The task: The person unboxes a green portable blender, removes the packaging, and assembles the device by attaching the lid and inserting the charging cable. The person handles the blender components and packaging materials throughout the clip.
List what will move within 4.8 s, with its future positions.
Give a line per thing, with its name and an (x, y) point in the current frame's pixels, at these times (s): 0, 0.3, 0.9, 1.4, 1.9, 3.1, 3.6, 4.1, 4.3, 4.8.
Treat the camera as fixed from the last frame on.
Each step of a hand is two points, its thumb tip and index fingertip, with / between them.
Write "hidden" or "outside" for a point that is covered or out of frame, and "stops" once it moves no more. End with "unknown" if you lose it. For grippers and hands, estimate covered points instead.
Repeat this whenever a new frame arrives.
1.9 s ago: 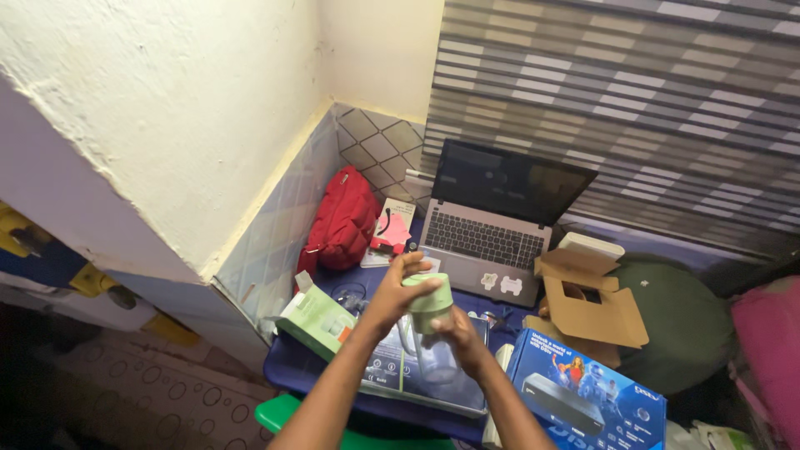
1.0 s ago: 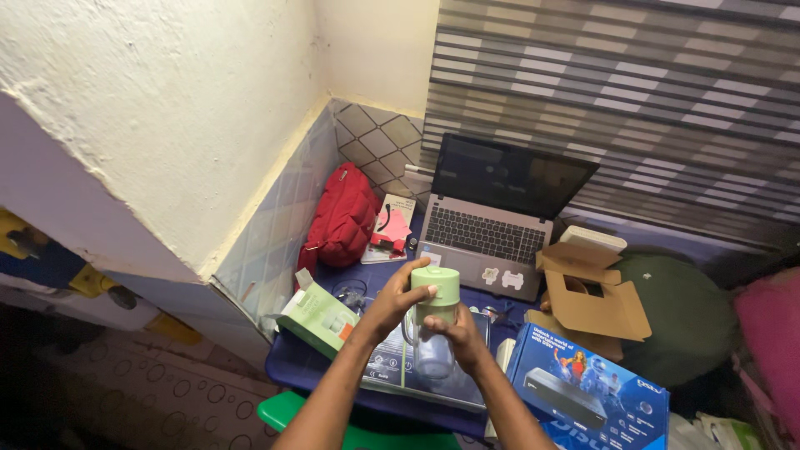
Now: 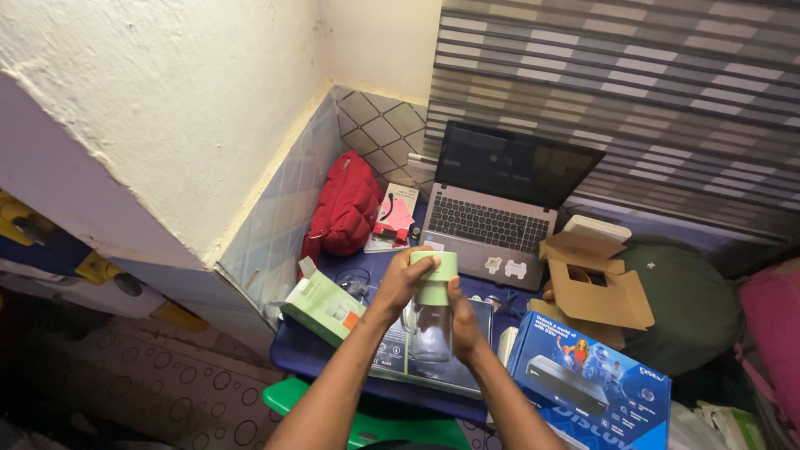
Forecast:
green portable blender with clear cup: (432, 305) (433, 297) (440, 282) (446, 267) (449, 268) (440, 255) (445, 247) (450, 242) (449, 242) (446, 249)
left hand: (434, 260)/(437, 265) (434, 250)/(441, 259) (434, 230)/(446, 244) (448, 214)/(449, 225) (439, 213)/(447, 227) (410, 229)/(441, 236) (402, 231)/(435, 237) (405, 248)/(441, 253) (409, 253)/(446, 253) (408, 273)/(452, 268)
right hand: (458, 279)/(423, 288) (463, 273)/(423, 283) (470, 264)/(429, 274) (481, 268)/(440, 261) (490, 273)/(438, 262) (476, 271)/(449, 264) (463, 282)/(466, 257) (489, 252)/(480, 229) (488, 250)/(478, 227) (491, 236)/(479, 221)

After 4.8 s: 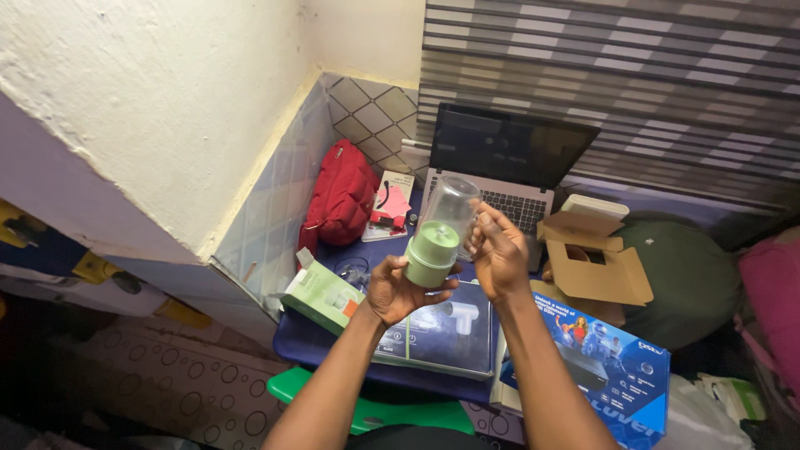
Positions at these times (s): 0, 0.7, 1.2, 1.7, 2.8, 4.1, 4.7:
green portable blender with clear cup: (441, 231) (438, 235) (437, 238) (435, 237) (438, 249) (446, 239) (457, 240)
left hand: (403, 257)/(448, 251) (404, 263)/(446, 252) (404, 269)/(448, 256) (403, 265)/(444, 258) (406, 262)/(434, 265) (433, 282)/(434, 253) (446, 283)/(454, 248)
right hand: (486, 217)/(473, 202) (479, 214)/(466, 202) (477, 216)/(465, 206) (477, 215)/(464, 204) (473, 237)/(462, 229) (482, 221)/(470, 219) (481, 214)/(473, 213)

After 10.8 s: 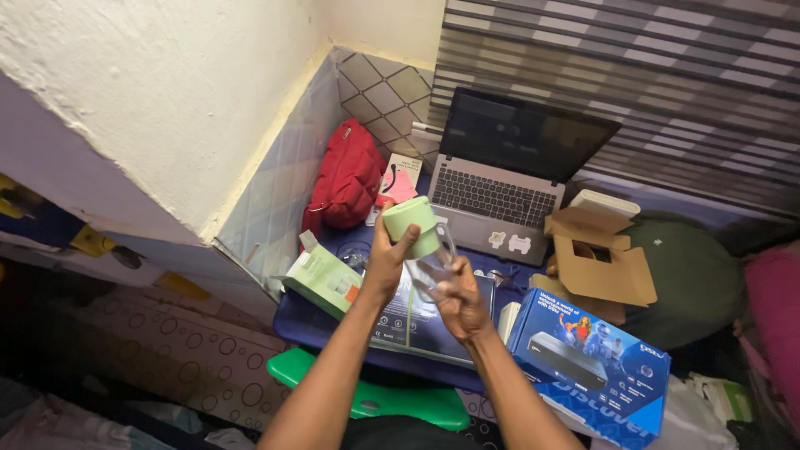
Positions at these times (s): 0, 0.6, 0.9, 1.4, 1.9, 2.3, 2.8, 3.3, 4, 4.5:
green portable blender with clear cup: (422, 244) (429, 254) (442, 270) (437, 278) (430, 304) (433, 300) (439, 294) (431, 297) (431, 282) (422, 318)
black charging cable: (354, 255) (354, 255) (354, 255) (354, 255) (354, 255) (354, 255) (361, 269) (372, 226) (381, 269) (361, 238)
left hand: (414, 226)/(395, 201) (446, 246)/(418, 213) (442, 256)/(433, 210) (445, 251)/(436, 230) (435, 269)/(433, 259) (405, 252)/(399, 243) (350, 262)/(341, 251) (385, 201)/(377, 194) (403, 232)/(414, 239) (348, 159)/(369, 165)
right hand: (445, 283)/(455, 266) (426, 274)/(444, 238) (447, 272)/(436, 246) (438, 278)/(429, 256) (436, 280)/(434, 267) (449, 269)/(444, 265) (458, 266)/(454, 262) (452, 271)/(445, 268) (461, 254)/(423, 243) (430, 290)/(413, 282)

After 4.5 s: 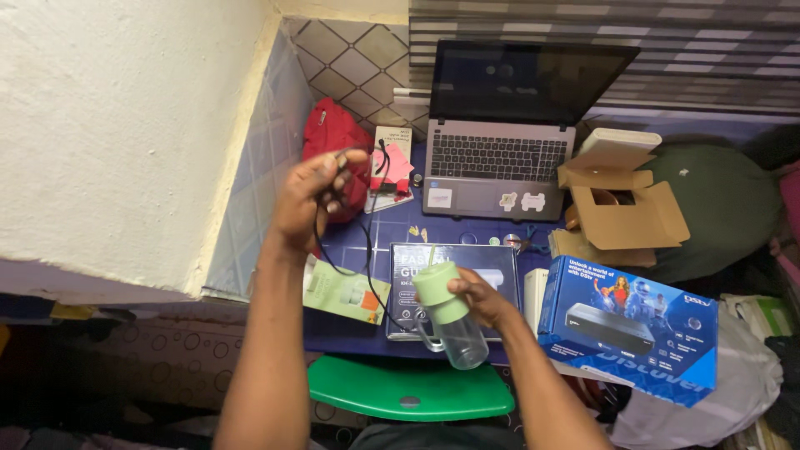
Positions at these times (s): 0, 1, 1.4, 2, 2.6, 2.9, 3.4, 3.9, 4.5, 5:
green portable blender with clear cup: (450, 314) (485, 298) (488, 305) (493, 303) (493, 295) (498, 298) (493, 296) (463, 247) stops
black charging cable: (366, 250) (390, 201) (410, 217) (439, 240) (433, 246) (441, 250) (441, 251) (420, 254) stops
left hand: (331, 160)/(358, 160) (275, 107)/(283, 98) unknown
right hand: (454, 284)/(431, 273) (461, 275)/(491, 253) (475, 271)/(503, 269) (478, 271)/(504, 267) (475, 266)/(499, 258) (479, 269)/(500, 264) (470, 271)/(492, 257) (437, 229)/(457, 202) stops

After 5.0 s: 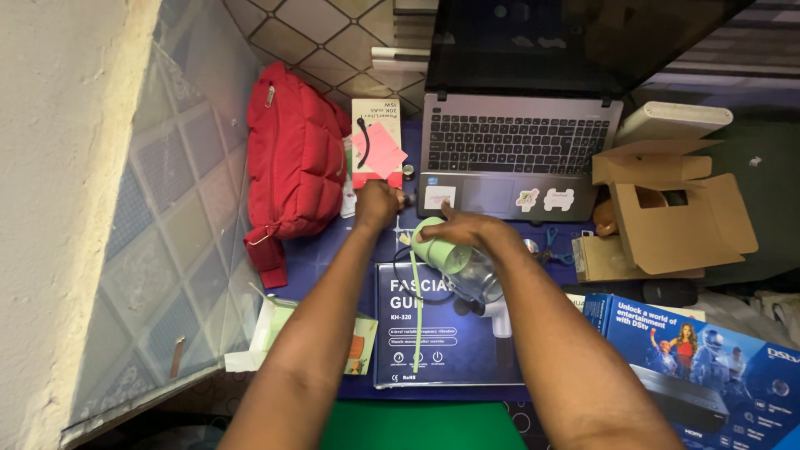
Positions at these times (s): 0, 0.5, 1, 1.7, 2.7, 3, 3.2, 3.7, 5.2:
green portable blender with clear cup: (456, 260) (455, 260) (454, 257) (454, 260) (459, 260) (474, 288) (476, 329) (461, 417) (461, 394)
black charging cable: (400, 256) (397, 254) (401, 252) (400, 255) (405, 250) (372, 234) (372, 234) (387, 267) (388, 284)
left hand: (401, 197)/(399, 201) (404, 195)/(406, 195) (406, 203)/(410, 192) (400, 198)/(404, 196) (406, 202)/(404, 202) (442, 260)/(431, 249) (485, 324)/(445, 271) (462, 380)/(443, 327) (431, 350)/(418, 308)
right hand: (422, 241)/(449, 201) (421, 243)/(447, 203) (421, 241)/(448, 202) (421, 242)/(447, 202) (429, 235)/(444, 214) (456, 250)/(456, 237) (466, 287)/(473, 253) (517, 345)/(490, 314) (495, 385)/(485, 357)

